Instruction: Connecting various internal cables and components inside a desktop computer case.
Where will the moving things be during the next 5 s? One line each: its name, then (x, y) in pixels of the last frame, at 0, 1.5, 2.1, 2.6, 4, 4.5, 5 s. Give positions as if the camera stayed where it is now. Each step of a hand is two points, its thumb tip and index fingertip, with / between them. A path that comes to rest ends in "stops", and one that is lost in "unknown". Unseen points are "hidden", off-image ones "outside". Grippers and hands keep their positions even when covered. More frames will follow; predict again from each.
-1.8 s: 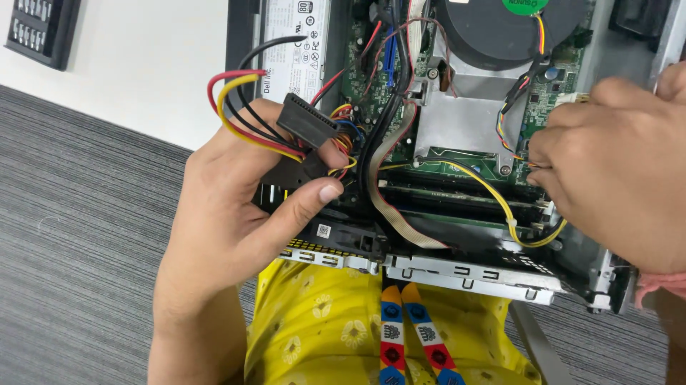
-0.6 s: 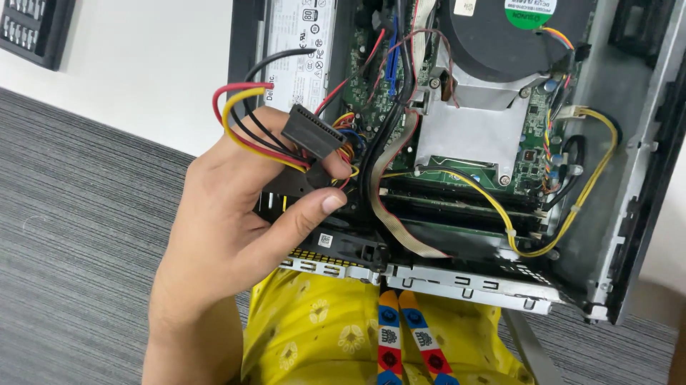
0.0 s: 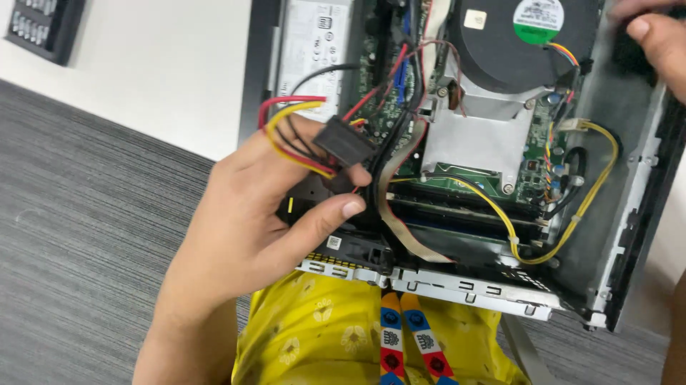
open desktop computer case: (461, 107) (444, 107) (384, 187) (382, 175) (418, 181) (410, 160) (416, 146)
SATA power cable with red, yellow and black wires: (332, 142) (337, 273) (134, 66) (118, 80) hidden (268, 91) (311, 64)
left hand: (355, 203)/(351, 172) (339, 244)/(329, 224) (187, 95)/(187, 90) (195, 105)/(190, 107) unknown
right hand: (636, 27)/(627, 43) (612, 50)/(638, 21) (505, 254)/(555, 204) unknown

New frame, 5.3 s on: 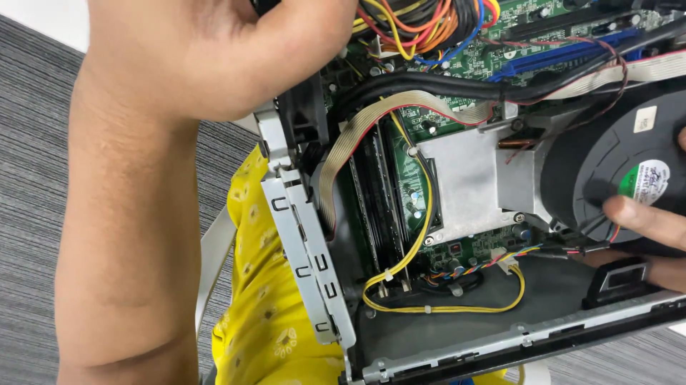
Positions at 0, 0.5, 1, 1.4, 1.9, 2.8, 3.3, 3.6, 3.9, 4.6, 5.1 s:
open desktop computer case: (504, 150) (506, 153) (490, 144) (498, 150) (498, 143) (498, 139) (499, 140) (498, 135) (494, 135) (498, 142) (509, 140)
SATA power cable with red, yellow and black wires: (386, 24) (377, 22) (360, 18) outside outside (338, 16) (340, 30) (344, 35) (339, 35) outside outside
gray ribbon cable with red edge: (477, 113) (477, 113) (477, 113) (477, 113) (563, 83) (542, 34) (535, 49) (536, 64) (538, 68) (571, 42) (680, 50)
right hand: (614, 234)/(615, 188) (610, 191)/(581, 178) (623, 275)/(600, 236) (670, 204)/(677, 147) (629, 100)/(627, 59) (636, 18)/outside (639, 38)/(635, 14) (646, 47)/(633, 29) (668, 44)/(660, 35) outside outside

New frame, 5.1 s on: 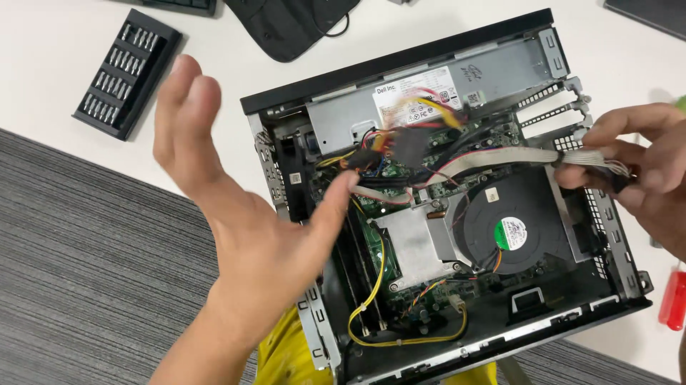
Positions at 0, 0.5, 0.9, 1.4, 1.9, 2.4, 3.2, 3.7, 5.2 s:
SATA power cable with red, yellow and black wires: (407, 137) (413, 159) stops
gray ribbon cable with red edge: (461, 164) (404, 228) (444, 237) (463, 250) (428, 238) (614, 263) (617, 279) (441, 240) (435, 228)
left hand: (348, 175)/(239, 109) (579, 220)/(626, 203) (619, 243)/(626, 213) (628, 225)/(567, 218) (595, 213)/(548, 223) (596, 265)/(590, 224) (589, 267)/(591, 224) (591, 259)/(547, 271) (565, 235)/(542, 257)
right hand: (617, 190)/(633, 170) (602, 216)/(657, 92) (620, 225)/(649, 150) (598, 231)/(647, 201) (585, 224)/(619, 202) (604, 226)/(629, 233) (584, 239)/(621, 241) (567, 253)/(602, 266) (546, 240)/(562, 202)

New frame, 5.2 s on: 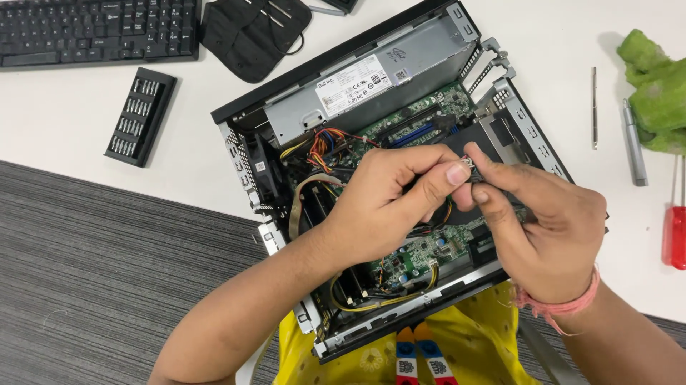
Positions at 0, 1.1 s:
gray ribbon cable with red edge: (327, 179) (439, 189)
left hand: (462, 170)/(463, 199) (474, 196)/(466, 185)
right hand: (473, 185)/(477, 148) (491, 193)/(510, 170)

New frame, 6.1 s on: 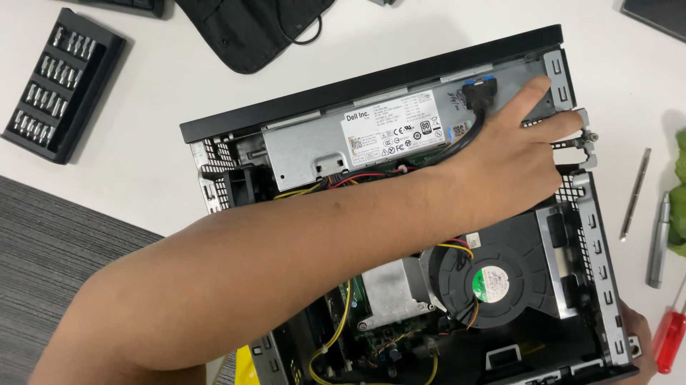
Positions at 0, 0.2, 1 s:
open desktop computer case: (413, 230) (417, 227) (430, 262)
left hand: (521, 179)/(513, 180) (517, 178)/(511, 182) (572, 221)/(571, 194)

